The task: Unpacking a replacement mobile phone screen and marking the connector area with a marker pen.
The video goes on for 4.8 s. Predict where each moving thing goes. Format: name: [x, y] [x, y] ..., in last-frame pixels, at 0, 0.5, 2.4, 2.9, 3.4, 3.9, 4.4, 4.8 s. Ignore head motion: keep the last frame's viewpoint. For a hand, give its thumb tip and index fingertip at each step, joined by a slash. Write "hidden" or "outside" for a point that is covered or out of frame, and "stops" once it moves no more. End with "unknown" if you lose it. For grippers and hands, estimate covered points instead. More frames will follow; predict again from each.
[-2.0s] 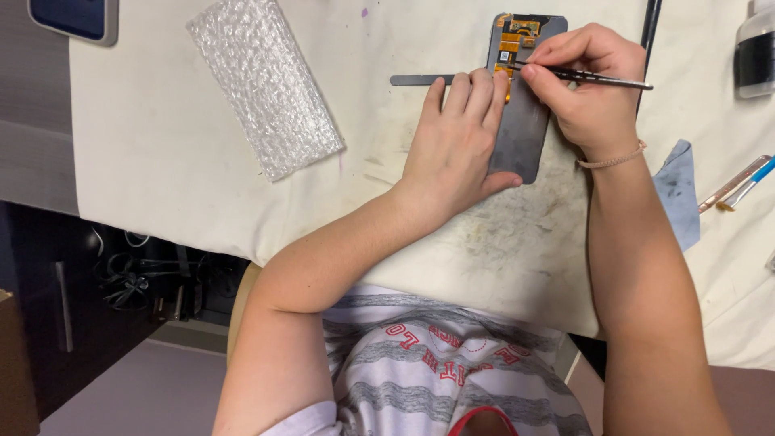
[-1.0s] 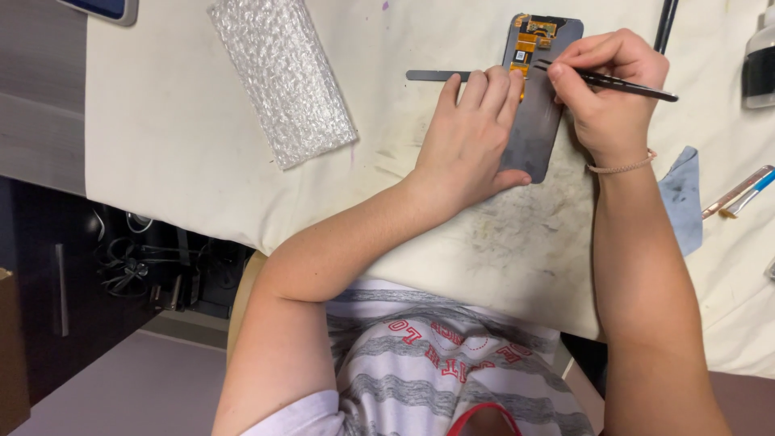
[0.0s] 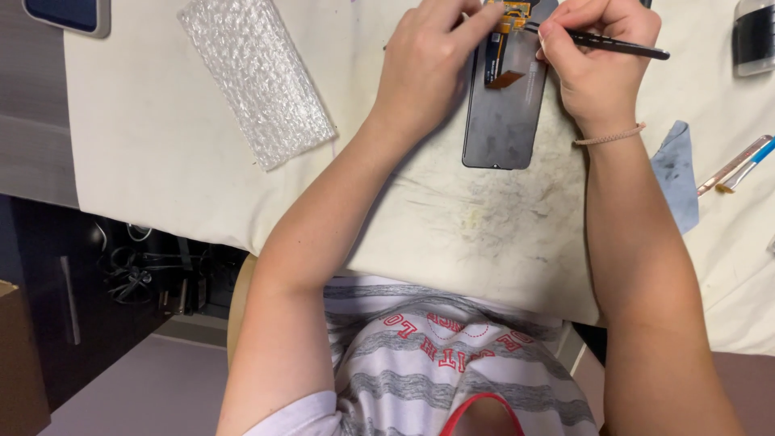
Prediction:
black curved tweezers: [599, 41] [595, 44] [598, 42] [598, 44] [600, 45] [601, 41] [615, 38] [612, 35]
gray straight tweezers: [438, 34] [446, 39] [451, 9] [447, 10] [452, 12] [456, 14] hidden hidden
left hand: [470, 40]/[500, 9] [483, 46]/[500, 39] [492, 26]/[510, 9] [486, 25]/[498, 10] unknown

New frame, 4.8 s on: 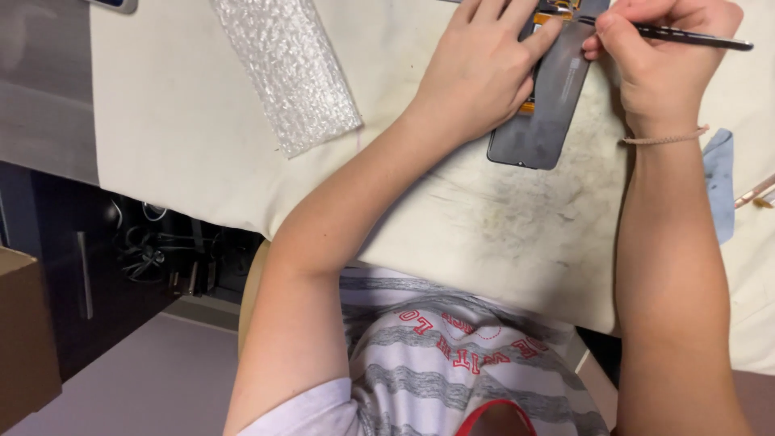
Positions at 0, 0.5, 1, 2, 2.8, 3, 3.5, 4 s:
black curved tweezers: [664, 33] [671, 32] [657, 37] [649, 40] [660, 45] [661, 44] [652, 44] [646, 43]
left hand: [531, 66]/[554, 20] [529, 70]/[553, 21] [524, 73]/[553, 20] [521, 91]/[555, 22] [526, 90]/[563, 16] [530, 94]/[562, 17] [524, 96]/[556, 23] [523, 96]/[555, 24]
right hand: [604, 9]/[618, 26] [609, 12]/[623, 26] [598, 15]/[608, 32] [591, 17]/[639, 11] [593, 14]/[592, 43] [594, 18]/[592, 47] [596, 18]/[628, 22] [595, 17]/[635, 19]

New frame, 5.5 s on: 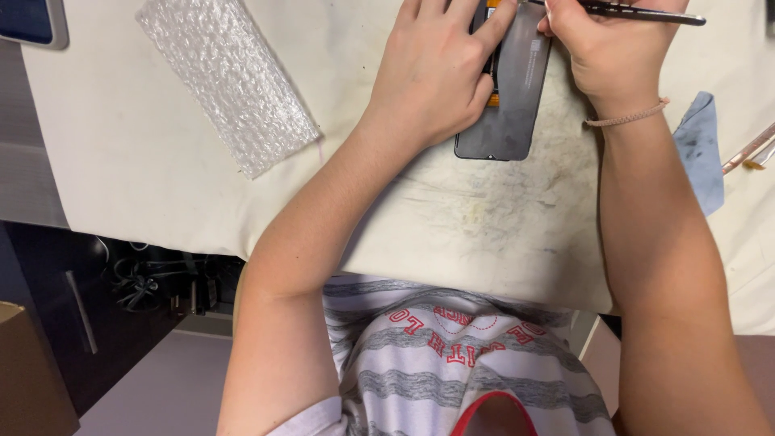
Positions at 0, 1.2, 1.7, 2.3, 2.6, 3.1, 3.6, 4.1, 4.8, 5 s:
left hand: [481, 67]/outside [491, 73]/[496, 4] [491, 71]/[494, 5] [493, 78]/[496, 7] [488, 74]/[498, 7] [492, 77]/[493, 8] [489, 75]/[495, 9] [486, 78]/[499, 6] stops
right hand: outside/[567, 12] outside/[569, 4] outside/[569, 2] outside/[575, 3] outside/[573, 5] outside/[575, 2] outside/[567, 3] outside outside outside/[569, 4]

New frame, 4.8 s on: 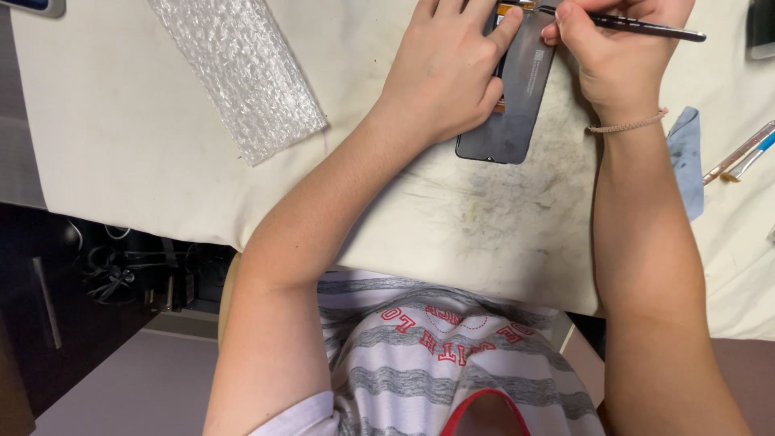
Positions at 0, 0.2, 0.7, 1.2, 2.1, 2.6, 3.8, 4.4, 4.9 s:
black curved tweezers: [621, 23] [615, 23] [604, 36] [659, 22] [609, 31] [623, 33] [647, 9] [633, 13] [622, 17]
gray straight tweezers: hidden hidden hidden outside outside outside outside [472, 8] [473, 40]
left hand: [498, 80]/[513, 10] [498, 77]/[515, 8] [497, 64]/[513, 11] [497, 71]/[507, 13] [497, 76]/[507, 15] [500, 84]/[508, 14] [465, 3]/outside [518, 22]/[519, 7] [535, 123]/[530, 13]
right hand: [563, 2]/[596, 5] [557, 1]/[576, 15] [550, 9]/[568, 25] outside/[639, 8] [557, 2]/[576, 19] outside/[599, 14] outside outside outside/[580, 1]

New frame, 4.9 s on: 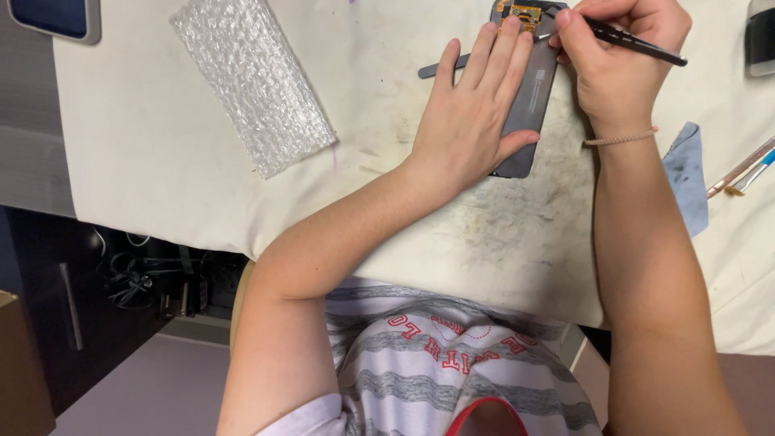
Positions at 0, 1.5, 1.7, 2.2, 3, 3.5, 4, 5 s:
right hand: [565, 4]/[575, 21] [560, 7]/[576, 27] [562, 7]/[578, 28] [566, 5]/[582, 25] [566, 4]/[588, 18] [567, 1]/[594, 18] [565, 4]/[595, 20] [562, 7]/[585, 26]

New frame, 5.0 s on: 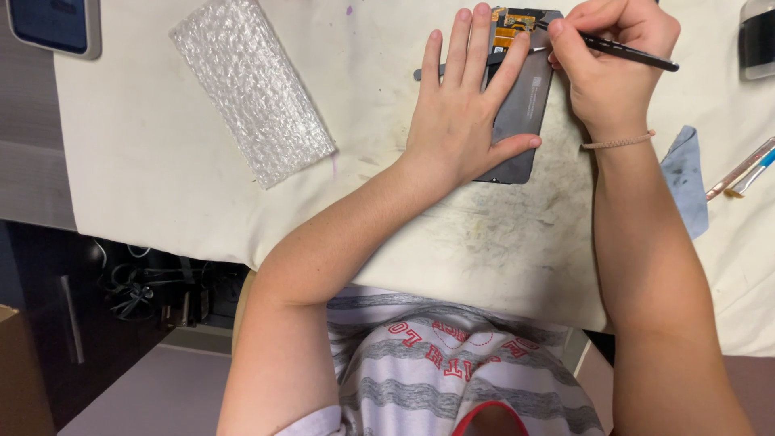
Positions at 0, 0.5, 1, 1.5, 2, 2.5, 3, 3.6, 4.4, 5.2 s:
right hand: [555, 15]/[578, 34] [558, 11]/[573, 30] [556, 11]/[557, 29] [554, 12]/[564, 28] [552, 14]/[569, 31] [556, 11]/[566, 28] [557, 11]/[568, 31] [561, 14]/[565, 38] [560, 10]/[585, 30] [554, 18]/[574, 13]

